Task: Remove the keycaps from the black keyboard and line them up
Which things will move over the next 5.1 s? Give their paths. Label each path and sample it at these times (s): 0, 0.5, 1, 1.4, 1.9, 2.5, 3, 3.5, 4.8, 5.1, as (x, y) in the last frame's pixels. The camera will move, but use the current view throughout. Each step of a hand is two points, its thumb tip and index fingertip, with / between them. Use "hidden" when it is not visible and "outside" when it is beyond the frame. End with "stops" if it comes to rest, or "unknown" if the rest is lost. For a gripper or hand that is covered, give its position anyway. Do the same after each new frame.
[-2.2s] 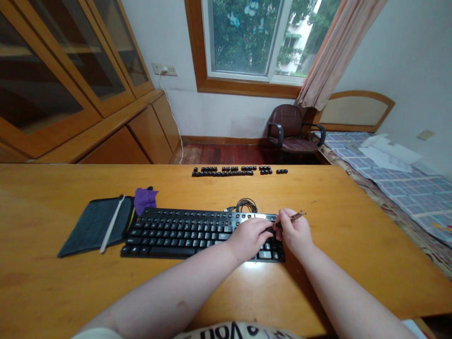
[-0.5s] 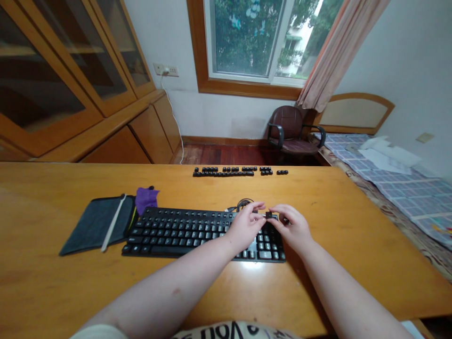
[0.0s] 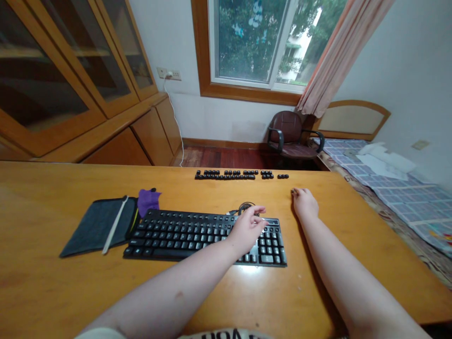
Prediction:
wire keycap puller: (295, 193) hidden hidden hidden (311, 217) (299, 217) (288, 215) (288, 216) (289, 218) (289, 221)
small black keycap: (292, 191) (290, 176) stops
left hand: (265, 223)/(264, 210) (265, 224)/(265, 212) (265, 224)/(265, 213) (265, 224)/(265, 213) (275, 242)/(281, 241) (280, 261)/(284, 244) (281, 263)/(285, 247) stops
right hand: (294, 193)/(293, 190) (291, 179)/(292, 177) unknown

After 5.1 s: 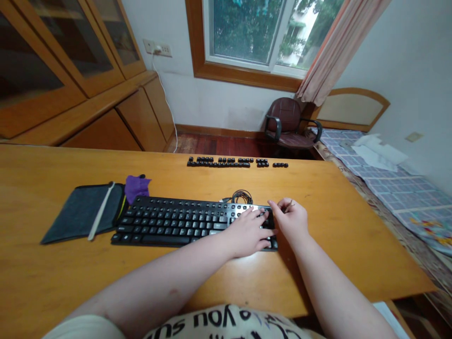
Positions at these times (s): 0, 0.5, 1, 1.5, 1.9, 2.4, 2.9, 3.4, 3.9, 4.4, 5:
wire keycap puller: (282, 208) (285, 209) (280, 211) (304, 203) (299, 201) (278, 208) (281, 198) (286, 187) (291, 178) (294, 170) (290, 203)
long black keycap: (270, 222) (270, 222) (270, 222) (274, 221) (268, 208) (262, 197) (274, 189) (288, 173) stops
left hand: (271, 245)/(278, 233) (272, 246)/(279, 234) (271, 246)/(280, 231) (271, 247)/(279, 229) (266, 227)/(273, 213) (268, 228)/(267, 200) (269, 234)/(268, 202) (269, 233)/(269, 203) (269, 233)/(270, 205) (268, 231)/(273, 217) (269, 241)/(273, 232)
right hand: (270, 202)/(278, 214) (270, 204)/(279, 217) (265, 206)/(278, 220) (285, 197)/(292, 214) (284, 198)/(277, 195) (266, 206)/(263, 198) (275, 197)/(276, 189) (288, 176)/(290, 173) (287, 174)/(288, 171) (290, 171)/(297, 167) (281, 204)/(278, 208)

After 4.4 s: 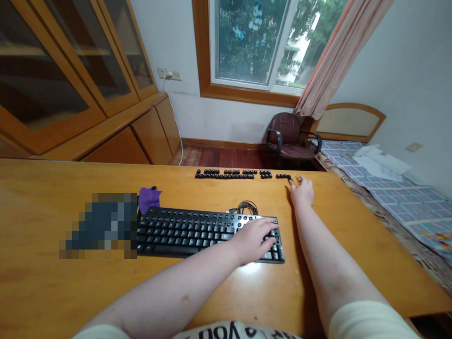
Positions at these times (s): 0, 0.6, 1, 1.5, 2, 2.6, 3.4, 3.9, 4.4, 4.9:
wire keycap puller: (298, 181) (296, 213) (283, 217) (278, 228) (284, 220) (286, 221) (300, 214) (291, 216) (287, 215) (287, 215)
small black keycap: hidden hidden hidden hidden hidden hidden (279, 226) (273, 223) (268, 223) (268, 222)
left hand: (275, 241)/(280, 227) (277, 252)/(281, 243) (277, 251)/(280, 244) (277, 252)/(281, 243) (276, 252)/(280, 244) (276, 253)/(279, 244) (274, 244)/(277, 239) (271, 232)/(273, 226) (268, 230)/(271, 215) (268, 231)/(271, 209)
right hand: (294, 182)/(300, 178) (286, 214)/(284, 218) (275, 219)/(276, 225) (269, 233)/(272, 236) (277, 221)/(275, 232) (278, 218)/(277, 231) (298, 208)/(290, 222) (290, 217)/(278, 221) (278, 217)/(271, 220) (275, 216)/(271, 222)

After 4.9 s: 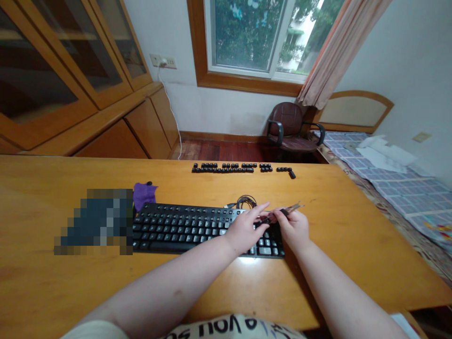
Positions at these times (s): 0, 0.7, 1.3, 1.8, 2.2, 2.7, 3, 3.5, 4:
wire keycap puller: (287, 210) (288, 205) (282, 213) (281, 215) (289, 192) (288, 175) (289, 174) (294, 176) (297, 200)
small black keycap: (267, 218) (273, 218) (265, 215) (266, 212) (288, 192) (288, 184) (287, 180) (287, 173) (287, 173)
left hand: (267, 227)/(270, 204) (269, 225)/(276, 218) (265, 219)/(265, 212) (263, 220)/(268, 207) (262, 218)/(269, 214) (262, 218)/(268, 214) (262, 217)/(269, 215) (261, 218)/(268, 214) (271, 235)/(269, 217)
right hand: (275, 212)/(271, 217) (280, 205)/(276, 211) (274, 212)/(269, 210) (270, 214)/(268, 208) (291, 193)/(290, 190) (287, 175)/(286, 175) (288, 174)/(287, 173) (292, 174)/(293, 172) (290, 198)/(287, 199)

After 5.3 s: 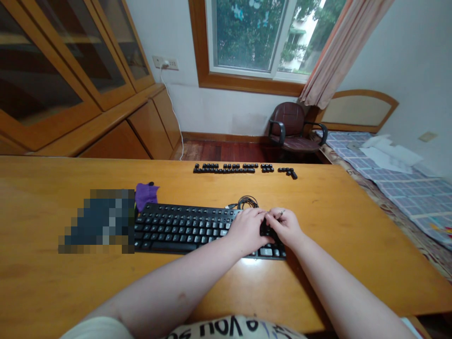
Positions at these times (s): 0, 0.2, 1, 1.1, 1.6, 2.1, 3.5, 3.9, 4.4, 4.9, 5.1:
wire keycap puller: (276, 218) (274, 220) (294, 213) (293, 213) (293, 212) (293, 211) (277, 210) (287, 192) (285, 176) stops
small black keycap: hidden hidden (271, 224) (271, 223) (272, 218) (271, 219) (269, 201) (285, 190) (284, 175) stops
left hand: (273, 242)/(270, 218) (272, 239)/(269, 219) (274, 238)/(269, 213) (272, 233)/(270, 213) (267, 222)/(269, 216) (267, 224)/(270, 218) (261, 211)/(260, 208) (259, 209)/(261, 211) stops
right hand: (265, 216)/(270, 228) (259, 218)/(269, 230) (278, 205)/(282, 219) (278, 206)/(281, 219) (288, 206)/(277, 216) (288, 203)/(277, 217) (274, 208)/(269, 200) (286, 192)/(284, 190) (286, 176)/(284, 176) stops

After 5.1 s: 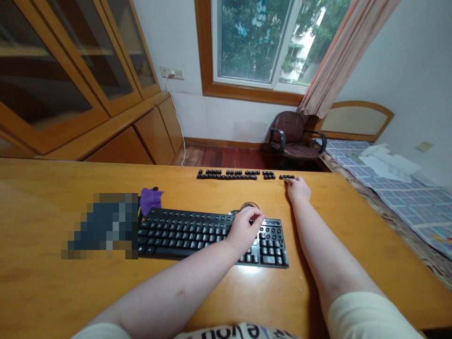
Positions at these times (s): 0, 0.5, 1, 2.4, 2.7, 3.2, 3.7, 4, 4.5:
wire keycap puller: (287, 183) (292, 182) (288, 183) (296, 183) (295, 184) (298, 182) stops
right hand: (289, 182)/(287, 181) (293, 183)/(292, 181) (288, 185)/(286, 181) (295, 184)/(295, 181) (293, 184)/(293, 182) (296, 184)/(299, 182) (296, 185)/(297, 182) (296, 185)/(297, 182) (299, 182)/(300, 179)

